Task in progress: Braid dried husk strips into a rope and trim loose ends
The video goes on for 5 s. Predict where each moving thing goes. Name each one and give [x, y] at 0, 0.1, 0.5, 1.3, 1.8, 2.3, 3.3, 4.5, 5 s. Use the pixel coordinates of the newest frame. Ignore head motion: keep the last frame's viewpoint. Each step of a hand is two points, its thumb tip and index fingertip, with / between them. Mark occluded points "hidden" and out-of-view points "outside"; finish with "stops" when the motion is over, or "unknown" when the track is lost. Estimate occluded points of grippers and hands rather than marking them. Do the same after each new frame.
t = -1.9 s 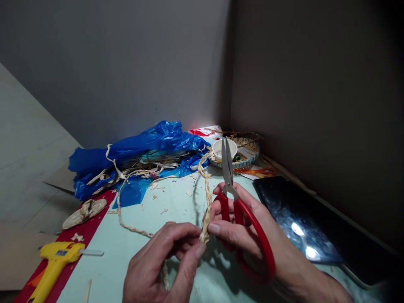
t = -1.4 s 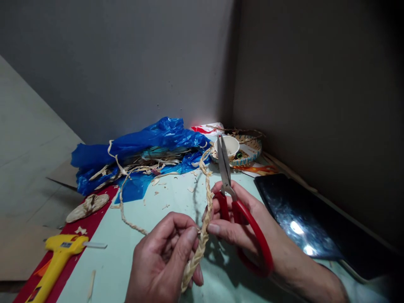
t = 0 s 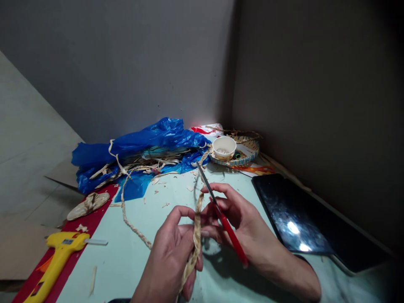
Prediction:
red-handled scissors: [220, 214] [221, 213] [214, 212] [231, 198] [220, 197] [221, 200] [221, 201] [234, 183] [235, 181]
braided husk rope: [198, 231] [198, 229] [200, 226] [187, 207] [166, 198] [164, 201] [193, 212] [210, 219] [214, 218]
left hand: [201, 217]/[200, 220] [202, 216]/[200, 223] [203, 226]/[202, 225] [189, 209]/[195, 216] [169, 199]/[172, 198] [167, 198]/[172, 202] [197, 217]/[198, 214] [215, 238]/[205, 240] unknown
right hand: [198, 240]/[203, 193] [197, 238]/[203, 197] [205, 233]/[208, 200] [215, 199]/[218, 183] [230, 204]/[216, 188] [226, 204]/[214, 191] [222, 204]/[216, 198] [213, 193]/[219, 176] [217, 189]/[220, 174]

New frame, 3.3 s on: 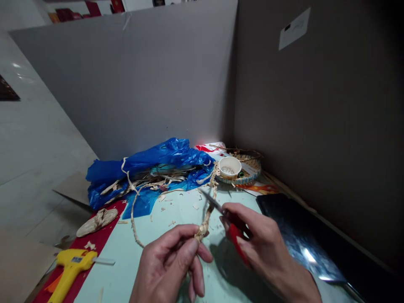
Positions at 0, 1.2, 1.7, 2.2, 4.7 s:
red-handled scissors: [227, 221] [238, 203] [240, 202] [236, 205] [232, 217]
braided husk rope: [202, 231] [218, 238] [222, 238] [216, 238] [214, 237]
left hand: [207, 235]/[207, 233] [223, 258]/[213, 260] unknown
right hand: [228, 224]/[222, 217] [220, 212]/[224, 196] [223, 209]/[225, 194] [219, 216]/[223, 200] [213, 234]/[218, 209]

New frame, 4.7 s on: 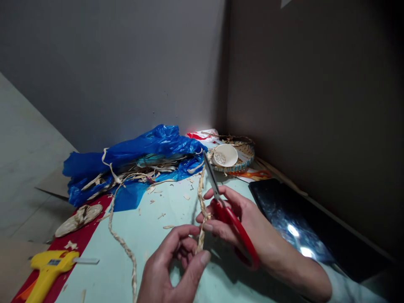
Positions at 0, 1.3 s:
red-handled scissors: [223, 209] [218, 160]
braided husk rope: [202, 231] [121, 183]
paper cup: [225, 157] [208, 158]
right hand: [201, 229]/[208, 200] [210, 163]/[212, 158]

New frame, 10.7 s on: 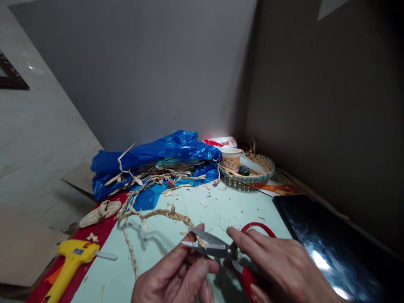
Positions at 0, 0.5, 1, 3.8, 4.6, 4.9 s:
red-handled scissors: [232, 252] [234, 256] [235, 256] [256, 218] [258, 222] [235, 249]
braided husk rope: hidden hidden [194, 227] [233, 244] [212, 241] [189, 232]
right hand: [253, 267]/[231, 234] [253, 266]/[231, 241] [251, 264]/[236, 258] [239, 224]/[236, 206] [238, 235]/[240, 219] [247, 266]/[233, 250]

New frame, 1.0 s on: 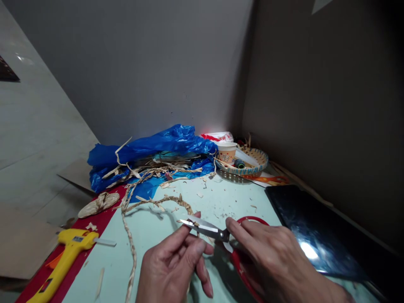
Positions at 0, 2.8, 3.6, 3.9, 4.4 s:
red-handled scissors: [227, 237] [247, 202] [249, 206] [226, 229] [227, 240]
braided husk rope: [189, 212] [225, 226] [206, 223] [184, 212] [181, 218]
left hand: [209, 236]/[209, 235] [220, 238]/[217, 244] [220, 236]/[217, 230] [204, 227]/[200, 214] [191, 215]/[194, 210]
right hand: [241, 244]/[228, 240] [231, 208]/[229, 194] [230, 218]/[233, 204] [237, 244]/[225, 229] [243, 251]/[227, 241]

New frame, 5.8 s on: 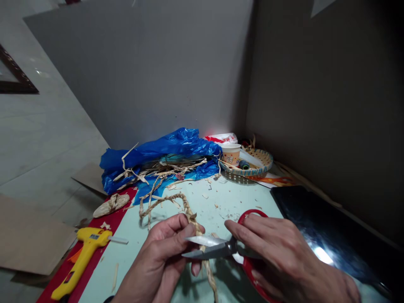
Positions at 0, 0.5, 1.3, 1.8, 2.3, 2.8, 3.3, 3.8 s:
red-handled scissors: [234, 247] [233, 241] [237, 238] [242, 236] [245, 233] [247, 230] [245, 235] [256, 214]
braided husk rope: [193, 221] [192, 220] [181, 217] [208, 233] [214, 235] stops
left hand: [202, 233]/[197, 226] [197, 224]/[195, 227] [185, 207]/[182, 211] [214, 221]/[205, 234] [222, 227]/[211, 238] [224, 236]/[219, 237] [222, 239]/[223, 242] [230, 250]/[222, 255]
right hand: [251, 248]/[231, 240] [245, 245]/[234, 247] [259, 249]/[230, 232] [214, 262]/[218, 234] [220, 251]/[226, 232] [221, 251]/[223, 229] [220, 251]/[221, 228] [239, 217]/[238, 206]

